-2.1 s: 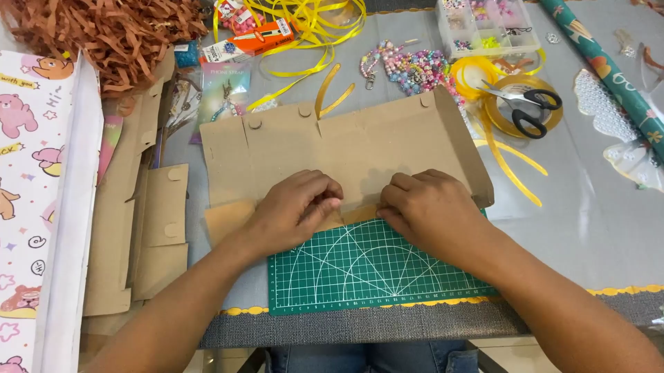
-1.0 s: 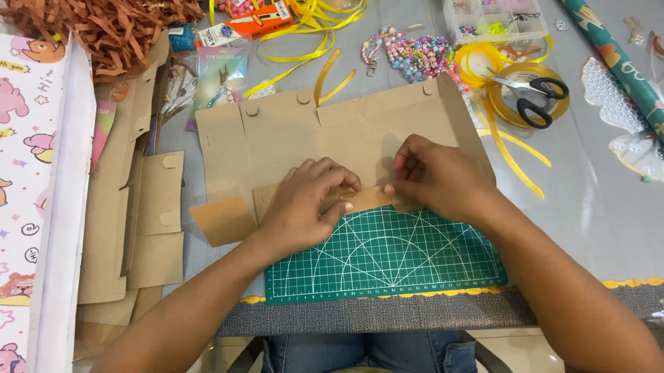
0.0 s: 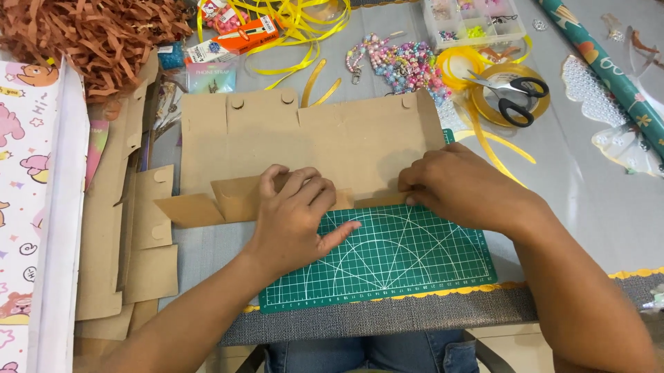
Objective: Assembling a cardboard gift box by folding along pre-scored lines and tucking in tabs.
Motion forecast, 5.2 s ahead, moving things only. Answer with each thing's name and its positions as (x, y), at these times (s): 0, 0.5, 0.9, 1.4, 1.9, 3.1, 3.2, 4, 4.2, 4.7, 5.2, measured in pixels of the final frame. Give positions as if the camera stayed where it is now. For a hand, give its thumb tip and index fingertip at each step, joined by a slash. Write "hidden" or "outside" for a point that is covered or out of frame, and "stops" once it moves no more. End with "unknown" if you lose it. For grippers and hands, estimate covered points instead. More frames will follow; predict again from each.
brown cardboard gift box blank: (316, 153) (315, 153) (317, 153) (314, 157) (305, 160) (297, 162) (299, 166) (366, 233) (333, 194) (313, 169) (316, 185)
left hand: (351, 220)/(332, 205) (363, 233)/(381, 204) (361, 249)/(377, 208) (362, 254)/(373, 212) (368, 238)/(361, 218) (370, 237)/(382, 201) (362, 232)/(382, 213) (286, 326)/(305, 350) (239, 246)/(247, 251) (330, 280)/(305, 186) (365, 260)/(370, 207)
right hand: (412, 199)/(406, 199) (407, 193)/(408, 182) (427, 193)/(427, 188) (437, 177)/(433, 170) (426, 220)/(434, 209) (446, 126)/(446, 129) (437, 116)/(436, 110) (392, 162)/(414, 145) (395, 160)/(412, 152) (378, 230)/(389, 193) (451, 251)/(419, 164)

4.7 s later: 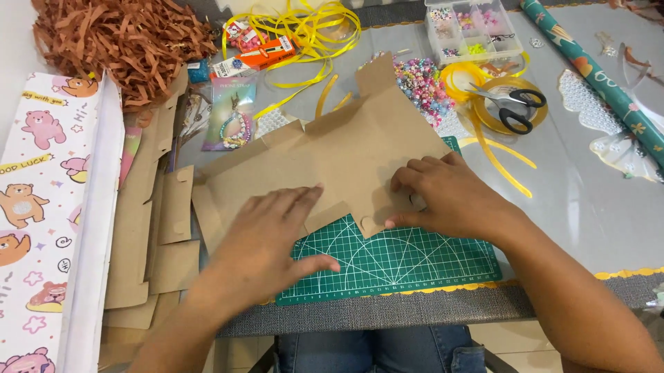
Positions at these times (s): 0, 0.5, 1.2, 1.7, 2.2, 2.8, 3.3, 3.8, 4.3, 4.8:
brown cardboard gift box blank: (327, 171) (328, 187) (314, 185) (309, 190) (311, 189) (302, 186) (297, 180) (303, 180) (312, 180) (340, 178)
left hand: (342, 272)/(319, 186) (374, 257)/(379, 206) (333, 197)/(355, 180) (400, 241)/(391, 202) (392, 250)/(383, 201) (290, 282)/(302, 207) (290, 218)/(296, 202) (301, 261)/(290, 218) (238, 269)/(248, 251) (291, 256)/(293, 235)
right hand: (386, 228)/(396, 196) (456, 250)/(424, 168) (427, 185)/(418, 166) (403, 203)/(396, 195) (425, 200)/(431, 196) (402, 192)/(422, 190) (312, 255)/(290, 221) (314, 250)/(300, 222) (347, 235)/(327, 223) (329, 251)/(318, 241)

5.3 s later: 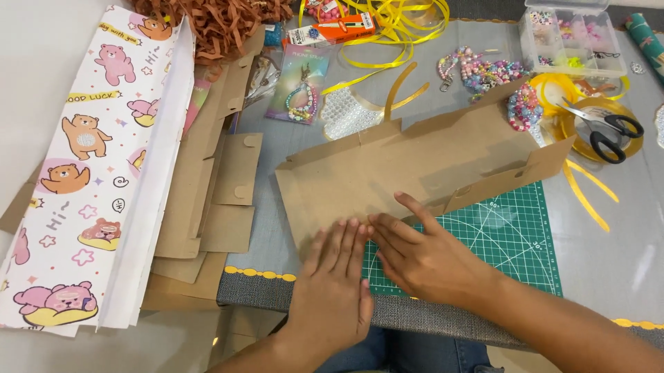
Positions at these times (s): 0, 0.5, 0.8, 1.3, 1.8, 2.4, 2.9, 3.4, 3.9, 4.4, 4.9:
brown cardboard gift box blank: (413, 168) (415, 172) (417, 171) (422, 171) (420, 168) (417, 171) (417, 169) (415, 170) (412, 169) (402, 163) (412, 207)
left hand: (368, 283)/(363, 228) (330, 302)/(328, 232) (290, 247)/(301, 252) (309, 228)/(326, 234) (311, 217)/(310, 182) (270, 163)/(280, 167) (302, 172)/(289, 132) (321, 225)/(307, 184) (391, 274)/(374, 200) (332, 202)/(346, 194) (298, 193)/(320, 181)
right hand: (375, 261)/(367, 229) (371, 252)/(364, 226) (379, 243)/(373, 247) (360, 273)/(364, 254) (352, 306)/(331, 259) (353, 310)/(329, 261) (352, 311)/(327, 260) (351, 314)/(324, 257) (550, 194)/(559, 132) (525, 214)/(526, 214) (436, 351)/(431, 340)

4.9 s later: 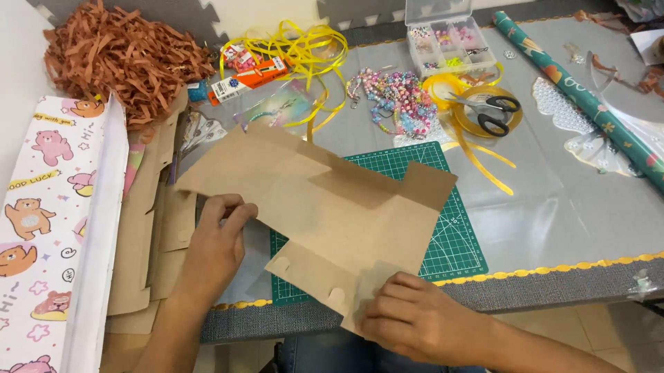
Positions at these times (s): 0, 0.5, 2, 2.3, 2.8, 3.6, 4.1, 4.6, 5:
brown cardboard gift box blank: (332, 212) (309, 205) (287, 177) (294, 173) (296, 170) (314, 168) (313, 153) (314, 151) (322, 154)
left hand: (234, 224)/(252, 208) (223, 238)/(243, 227) (316, 253)/(322, 195) (281, 222)/(288, 213) (289, 211)/(293, 197) (337, 215)/(345, 202) (313, 188)/(317, 187) (320, 192)/(325, 190) (322, 192)/(320, 177)
right hand: (368, 335)/(363, 327) (397, 276)/(380, 260) (360, 217)/(343, 209) (377, 203)/(354, 200) (383, 209)/(356, 210) (351, 213)/(353, 213) (343, 190)/(339, 197) (339, 197)/(349, 211) (339, 202)/(349, 214)

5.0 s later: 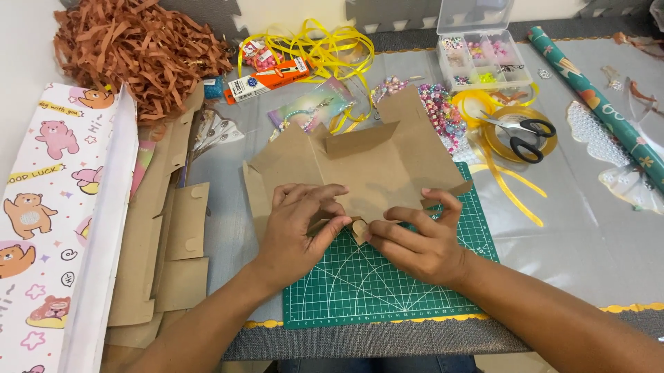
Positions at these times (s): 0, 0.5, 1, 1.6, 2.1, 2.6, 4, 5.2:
brown cardboard gift box blank: (351, 174) (352, 178) (352, 179) (351, 179) (350, 172) (349, 173) (335, 176) (324, 177)
left hand: (347, 215)/(347, 199) (349, 219)/(348, 207) (352, 225)/(353, 215) (349, 230)/(365, 223) (342, 218)/(349, 214) (346, 225)/(353, 221) (320, 208)/(322, 211) (352, 223)/(352, 220)
right hand: (367, 228)/(375, 240) (367, 233)/(374, 244) (365, 231)/(374, 244) (364, 226)/(374, 242) (363, 226)/(367, 230) (360, 224)/(368, 226) (397, 195)/(399, 171) (406, 196)/(406, 194)

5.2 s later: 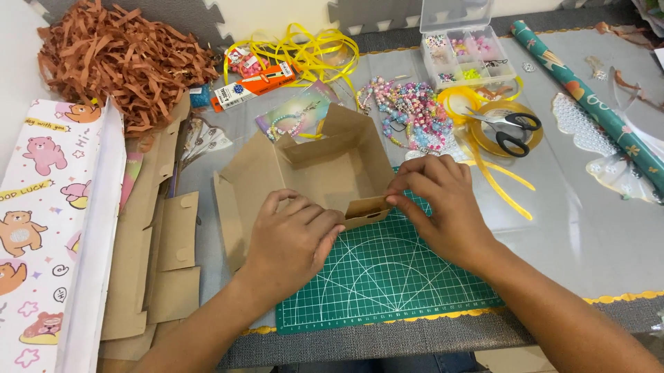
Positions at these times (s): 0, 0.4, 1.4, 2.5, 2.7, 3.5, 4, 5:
brown cardboard gift box blank: (309, 181) (306, 181) (295, 183) (290, 184) (290, 184) (288, 186) (289, 188) (300, 192)
left hand: (340, 226)/(340, 223) (358, 200)/(357, 189) (363, 204)/(366, 210) (353, 203)/(357, 209) (355, 204)/(359, 210) (358, 207)/(371, 206) (360, 213)/(373, 214) (327, 264)/(345, 270)
right hand: (392, 196)/(391, 194) (386, 202)/(381, 201) (380, 208)/(369, 208) (369, 218)/(372, 223) (370, 220)/(374, 227) (377, 217)/(372, 225) (372, 214)/(369, 216) (409, 179)/(402, 187)

